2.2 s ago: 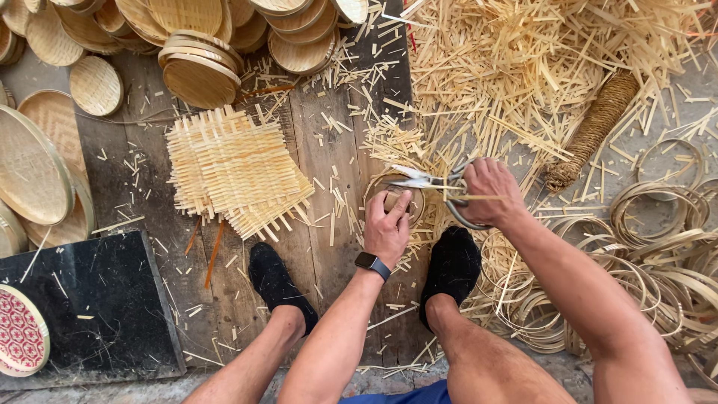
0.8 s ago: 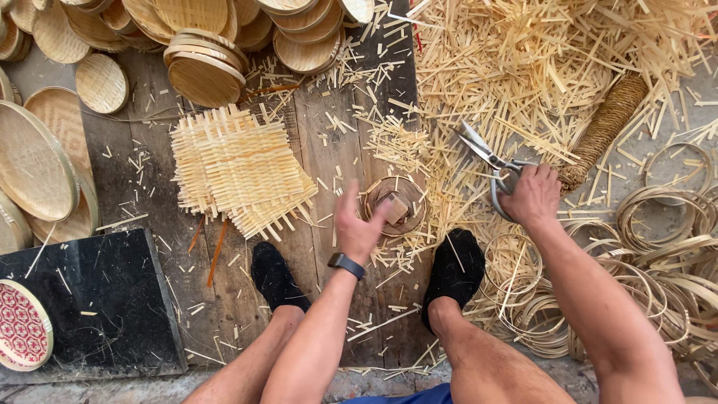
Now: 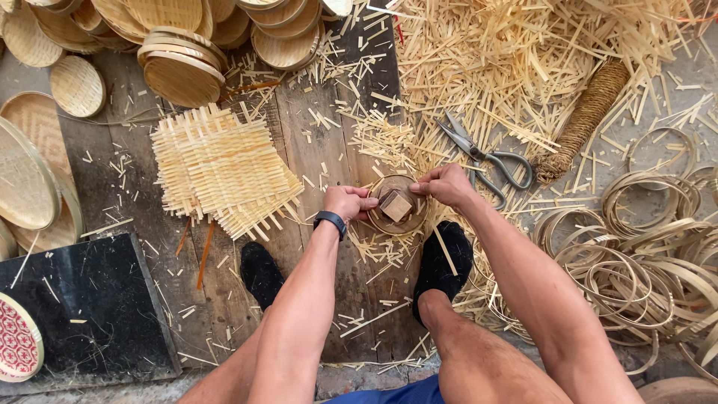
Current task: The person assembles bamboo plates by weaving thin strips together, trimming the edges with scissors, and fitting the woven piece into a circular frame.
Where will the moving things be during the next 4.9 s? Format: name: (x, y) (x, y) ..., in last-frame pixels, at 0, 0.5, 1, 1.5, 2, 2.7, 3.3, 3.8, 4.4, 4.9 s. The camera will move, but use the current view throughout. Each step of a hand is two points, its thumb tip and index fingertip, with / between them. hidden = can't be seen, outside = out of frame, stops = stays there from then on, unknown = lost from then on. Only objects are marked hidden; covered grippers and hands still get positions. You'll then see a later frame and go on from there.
round wooden mold with block handle: (396, 205) (387, 206) (398, 216) (422, 209) (402, 217) (369, 200) (356, 202) hidden hidden hidden
small round bamboo plate: (396, 206) (388, 207) (382, 208) (336, 203) hidden hidden hidden hidden hidden hidden
square woven bamboo mat: (243, 177) (243, 177) (243, 177) (243, 177) (243, 177) (243, 177) (246, 164) (362, 198) stops
left hand: (374, 201)/(368, 195) (373, 215)/(378, 216) (379, 206)/(377, 197) (316, 182)/(317, 178) (325, 165)/(330, 165) (335, 204)/(324, 189) (208, 175)/(199, 179) (328, 204)/(317, 190) (337, 206)/(327, 195) (338, 206)/(325, 190)
right hand: (412, 188)/(418, 187) (415, 209)/(418, 213) (391, 221)/(406, 214) (427, 203)/(424, 203) (414, 214)/(409, 214) (406, 196)/(403, 197) (383, 203)/(379, 190) (396, 199)/(399, 193) stops

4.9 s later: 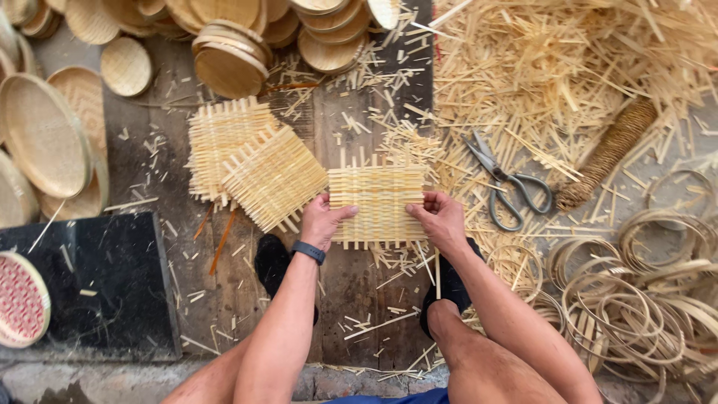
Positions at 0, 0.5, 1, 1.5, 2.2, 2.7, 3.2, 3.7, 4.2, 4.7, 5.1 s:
thin bamboo ring: hidden (697, 237) (669, 243) (576, 183) (436, 259) (434, 259) (416, 256) (399, 261) (389, 233) (383, 206) (385, 206)
left hand: (354, 208)/(343, 192) (324, 209)/(308, 196) (297, 198)/(288, 188) (454, 216)/(455, 196) (401, 172)/(433, 218) (400, 177)/(412, 220) (392, 205)/(396, 219) (374, 201)/(374, 221) (366, 209)/(364, 204) (360, 201)/(355, 195) (359, 199)/(353, 193)
right hand: (409, 206)/(414, 199) (626, 205)/(634, 201) (619, 219)/(623, 213) (565, 208)/(561, 205) (437, 227)/(422, 207) (425, 217)/(417, 208) (451, 205)/(450, 228) (454, 203)/(444, 230) (432, 211)/(437, 209) (418, 197)/(421, 191) (415, 193)/(419, 188)

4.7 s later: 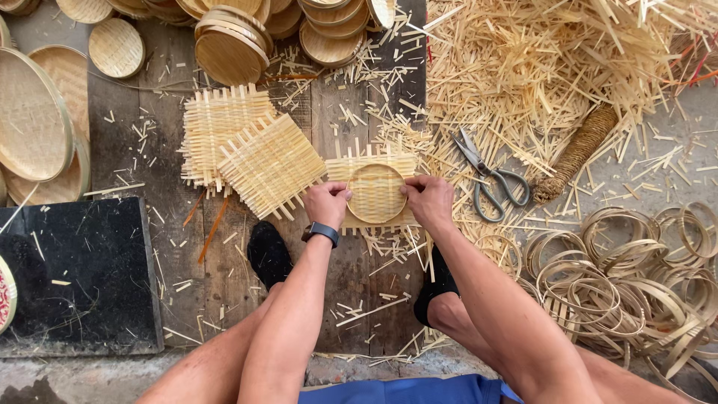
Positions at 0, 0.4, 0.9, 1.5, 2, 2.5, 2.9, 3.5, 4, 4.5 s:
metal scissors: (489, 175) (489, 175) (489, 175) (489, 175) (489, 175) (489, 175) (489, 175) (482, 186) (476, 200) (439, 198)
round wooden mold with block handle: hidden hidden hidden hidden hidden hidden hidden (375, 212) (396, 185) (396, 193)
small round bamboo plate: hidden hidden hidden hidden hidden hidden hidden (374, 215) (396, 187) (396, 195)
square woven bamboo mat: (372, 190) (372, 190) (372, 190) (372, 190) (386, 200) (382, 194) (378, 194) hidden hidden hidden
left hand: (349, 191)/(344, 185) (347, 190)/(341, 184) (348, 192)/(344, 188) (351, 184)/(345, 188) (385, 169)/(387, 169) (381, 164)/(378, 170) (375, 164)/(375, 166) (357, 241)/(361, 240) (395, 208)/(409, 180) (408, 208)/(393, 182)
right hand: (406, 187)/(408, 182) (403, 184)/(407, 179) (402, 186)/(406, 181) (402, 191)/(405, 187) (378, 224)/(376, 236) (405, 175)/(411, 177) (408, 167)/(411, 176) (492, 217)/(507, 202) (472, 228)/(484, 224) (446, 213)/(470, 199)

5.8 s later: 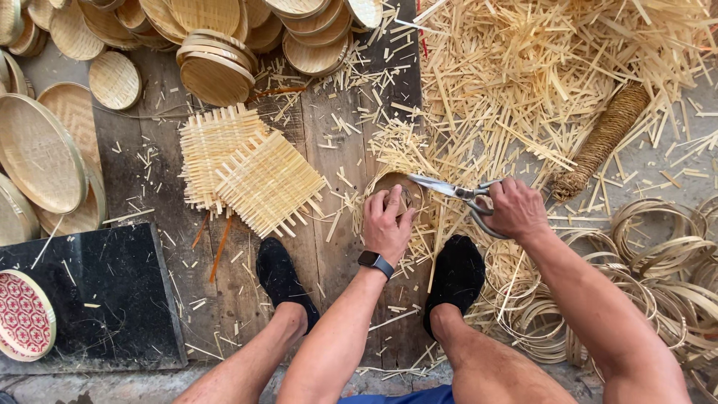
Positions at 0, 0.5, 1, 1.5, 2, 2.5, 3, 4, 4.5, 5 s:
metal scissors: (464, 195) (461, 194) (453, 189) (441, 189) (440, 192) (440, 191) (441, 192) (481, 178) stops
round wooden mold with block handle: (394, 198) (391, 204) (394, 205) (392, 203) (394, 207) (392, 207) (390, 208) (388, 209) (400, 218) (400, 218)
small round bamboo plate: (394, 199) (391, 203) (394, 205) (392, 204) (393, 207) (391, 207) (390, 208) (388, 211) (397, 216) (399, 223)
left hand: (409, 212)/(398, 187) (403, 209)/(380, 190) (397, 217)/(392, 193) (402, 216)/(407, 193) (395, 221)/(400, 192) (401, 220)/(391, 191) (388, 225)/(405, 200) (385, 230)/(403, 221) (381, 196)/(374, 186) (383, 204)/(377, 198)
right hand: (481, 201)/(501, 193) (475, 203)/(494, 189) (464, 201)/(486, 185) (455, 202)/(480, 184) (459, 201)/(480, 189) (458, 202)/(478, 190) (467, 198)/(481, 190) (485, 198)/(510, 191) (424, 210)/(428, 208) (423, 208)/(431, 212)

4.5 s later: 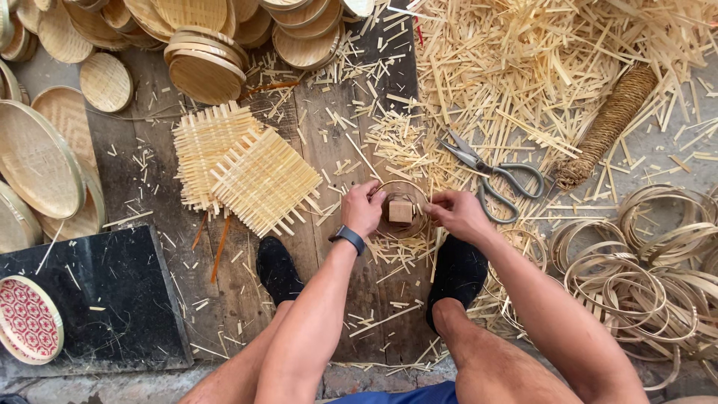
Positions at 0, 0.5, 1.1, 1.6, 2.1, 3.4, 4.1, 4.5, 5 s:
round wooden mold with block handle: (401, 211) (401, 211) (398, 213) (412, 217) (424, 206) (377, 204) stops
small round bamboo plate: (401, 212) (403, 218) (397, 215) (403, 209) (375, 216) (131, 48) stops
square woven bamboo mat: (266, 182) (266, 182) (266, 182) (266, 182) (266, 182) (261, 177) (270, 179) (213, 172) (206, 180)
left hand: (383, 192)/(377, 182) (387, 200)/(381, 194) (378, 218)/(384, 220) (399, 202)/(397, 189) (357, 192)/(363, 190) (247, 198)/(213, 217) (253, 206)/(249, 207) (193, 206)/(193, 209) (178, 203)/(178, 208)
right hand: (428, 206)/(432, 203) (427, 203)/(436, 208) (419, 222)/(426, 228) (408, 226)/(421, 209) (436, 211)/(429, 203) (397, 207)/(395, 206) (413, 207)/(411, 211) (419, 206)/(415, 211) (419, 206)/(413, 209)

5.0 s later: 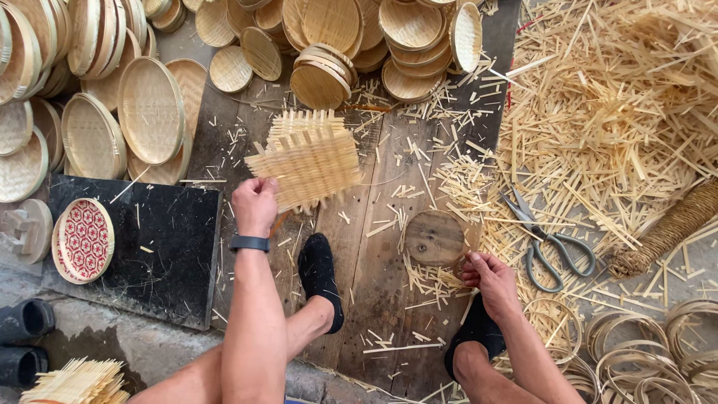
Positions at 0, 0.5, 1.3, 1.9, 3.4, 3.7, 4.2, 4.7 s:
square woven bamboo mat: (305, 168) (410, 201) (431, 196) (437, 218) (441, 235) (440, 232) (440, 232) (435, 236)
left hand: (275, 180)/(271, 184) (368, 197)/(366, 199) (456, 268)/(468, 240) (396, 201)/(397, 202) (417, 232)/(409, 222) (417, 231)/(411, 219) (410, 227)/(388, 210) (374, 206)/(354, 194)
right hand: (475, 256)/(467, 257) (443, 253)/(442, 250) (471, 243)/(464, 248) (466, 250)/(464, 260) (473, 245)/(478, 242) (475, 241)/(481, 242) (551, 225)/(555, 224) (672, 210)/(672, 209)

